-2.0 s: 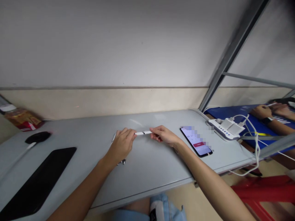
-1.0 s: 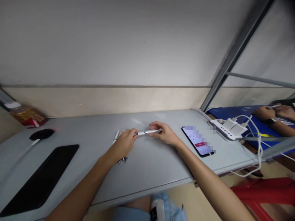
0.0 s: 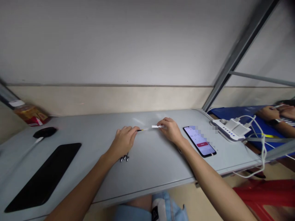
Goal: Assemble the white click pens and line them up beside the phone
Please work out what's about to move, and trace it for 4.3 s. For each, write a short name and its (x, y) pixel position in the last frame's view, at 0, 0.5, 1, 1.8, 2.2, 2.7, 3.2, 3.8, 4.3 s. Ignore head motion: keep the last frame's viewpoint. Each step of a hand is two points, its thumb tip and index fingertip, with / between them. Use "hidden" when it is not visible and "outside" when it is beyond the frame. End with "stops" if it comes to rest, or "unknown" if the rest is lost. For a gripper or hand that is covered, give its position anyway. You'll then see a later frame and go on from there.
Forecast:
white click pen: (153, 127) (145, 132) (144, 132) (146, 130) (145, 132) (148, 128) (145, 132) (156, 127) (167, 128)
left hand: (136, 133)/(139, 132) (139, 135)/(142, 135) (140, 134)/(141, 131) (137, 130)/(135, 128) (134, 129)/(134, 135) (137, 131)/(138, 130) (139, 135)/(139, 141) (140, 134)/(142, 133) (132, 137)/(133, 133)
right hand: (161, 128)/(157, 127) (152, 133)/(148, 131) (150, 132)/(148, 137) (152, 130)/(148, 131) (151, 132)/(149, 137) (155, 126)/(153, 127) (151, 129)/(152, 133) (161, 117)/(158, 120) (167, 115)/(165, 112)

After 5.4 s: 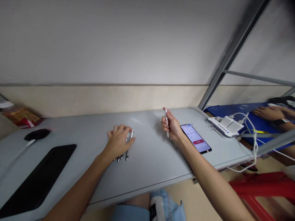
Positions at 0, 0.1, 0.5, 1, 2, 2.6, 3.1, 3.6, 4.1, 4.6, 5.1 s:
white click pen: (167, 124) (169, 123) (174, 130) (174, 137) (174, 138) hidden hidden hidden hidden hidden hidden
white click pen: (130, 145) (130, 145) (130, 145) (130, 145) (133, 140) (140, 131) (141, 132) (140, 132) (139, 131) (140, 132) (144, 130)
left hand: (134, 137)/(132, 134) (134, 137)/(132, 134) (133, 137)/(132, 134) (133, 136)/(128, 138) (135, 138)/(131, 141) (139, 135)/(138, 134) (133, 134)/(134, 139) (136, 134)/(136, 136) (136, 134)/(136, 135) (136, 134)/(136, 137) (135, 134)/(140, 132)
right hand: (166, 112)/(163, 111) (168, 111)/(164, 111) (170, 122)/(170, 123) (171, 126)/(170, 126) (169, 124)/(170, 124) (151, 126)/(155, 133) (149, 129)/(152, 138) (148, 131)/(148, 133) (150, 129)/(150, 132) (149, 131)/(148, 129) (156, 130)/(151, 128)

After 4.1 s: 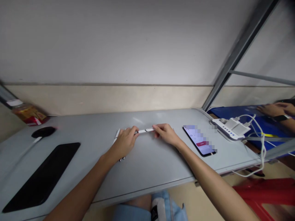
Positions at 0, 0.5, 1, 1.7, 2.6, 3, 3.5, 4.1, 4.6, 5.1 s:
white click pen: (142, 131) (143, 132) (147, 130) (144, 132) (143, 132) (143, 132) (143, 133) (140, 134) (166, 127) (167, 126)
left hand: (138, 134)/(138, 135) (139, 134)/(138, 137) (137, 134)/(142, 132) (139, 135)/(140, 136) (139, 134)/(140, 137) (140, 135)/(140, 137) (139, 135)/(140, 138) (133, 134)/(135, 139) (137, 131)/(137, 132) (125, 133)/(125, 130)
right hand: (153, 129)/(152, 133) (152, 132)/(150, 129) (158, 130)/(154, 128) (152, 132)/(149, 131) (153, 132)/(152, 133) (152, 131)/(153, 134) (152, 132)/(153, 136) (150, 132)/(151, 140) (166, 116)/(165, 113) (167, 115)/(166, 112)

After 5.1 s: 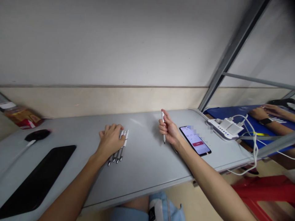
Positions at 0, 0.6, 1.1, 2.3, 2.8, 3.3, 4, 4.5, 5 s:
white click pen: (164, 127) (164, 130) (166, 138) (167, 139) (167, 139) hidden hidden hidden hidden
white click pen: (124, 145) (124, 145) (124, 145) (124, 145) (129, 145) (140, 136) (138, 134) (140, 132) (141, 133)
left hand: (122, 135)/(123, 132) (130, 137)/(129, 134) (131, 137)/(130, 134) (131, 137)/(129, 137) (130, 142)/(132, 139) (139, 138)/(140, 137) (130, 135)/(133, 140) (136, 135)/(135, 137) (136, 135)/(136, 136)
right hand: (164, 116)/(163, 113) (161, 119)/(160, 118) (161, 128)/(160, 128) (165, 127)/(163, 125) (163, 125)/(161, 123) (147, 133)/(148, 137) (148, 132)/(149, 136) (149, 132)/(148, 132) (150, 133)/(149, 130)

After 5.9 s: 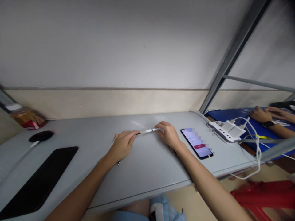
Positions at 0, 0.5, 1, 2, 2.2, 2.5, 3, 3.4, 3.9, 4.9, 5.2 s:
white click pen: (148, 131) (146, 133) (142, 135) (142, 136) (142, 136) (142, 136) (141, 136) (141, 133) (166, 130) (166, 129) (163, 137)
left hand: (135, 136)/(140, 134) (136, 136)/(139, 136) (137, 138)/(138, 140) (138, 138)/(138, 140) (138, 138)/(138, 140) (137, 138)/(139, 140) (135, 138)/(137, 142) (135, 137)/(138, 137) (133, 133)/(134, 130) (128, 138)/(128, 134) (128, 139)/(128, 135)
right hand: (160, 130)/(155, 129) (155, 132)/(151, 131) (150, 134)/(148, 135) (151, 135)/(152, 139) (151, 138)/(151, 136) (151, 138)/(151, 136) (150, 136)/(149, 140) (151, 132)/(152, 138) (166, 119)/(164, 115) (165, 118)/(161, 117) (158, 127)/(157, 127)

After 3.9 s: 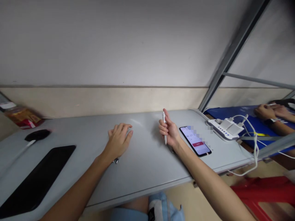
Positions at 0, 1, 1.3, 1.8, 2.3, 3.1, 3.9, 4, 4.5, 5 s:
white click pen: (165, 128) (164, 127) (162, 135) (163, 138) (164, 139) (164, 139) hidden hidden hidden hidden
white click pen: hidden (124, 147) (124, 147) (124, 147) (124, 147) (131, 143) (140, 133) stops
left hand: (132, 132)/(132, 129) (126, 136)/(126, 133) (126, 137)/(126, 133) (127, 137)/(126, 134) (128, 137)/(127, 135) (133, 139)/(134, 137) (136, 135)/(137, 137) (135, 136)/(136, 139) (134, 135)/(134, 140) (136, 136)/(136, 137)
right hand: (165, 117)/(163, 113) (163, 116)/(160, 115) (156, 125)/(156, 125) (156, 132)/(157, 128) (160, 131)/(159, 128) (160, 124)/(159, 122) (150, 129)/(152, 140) (150, 129)/(152, 140) (149, 131)/(148, 129) (149, 135)/(149, 131)

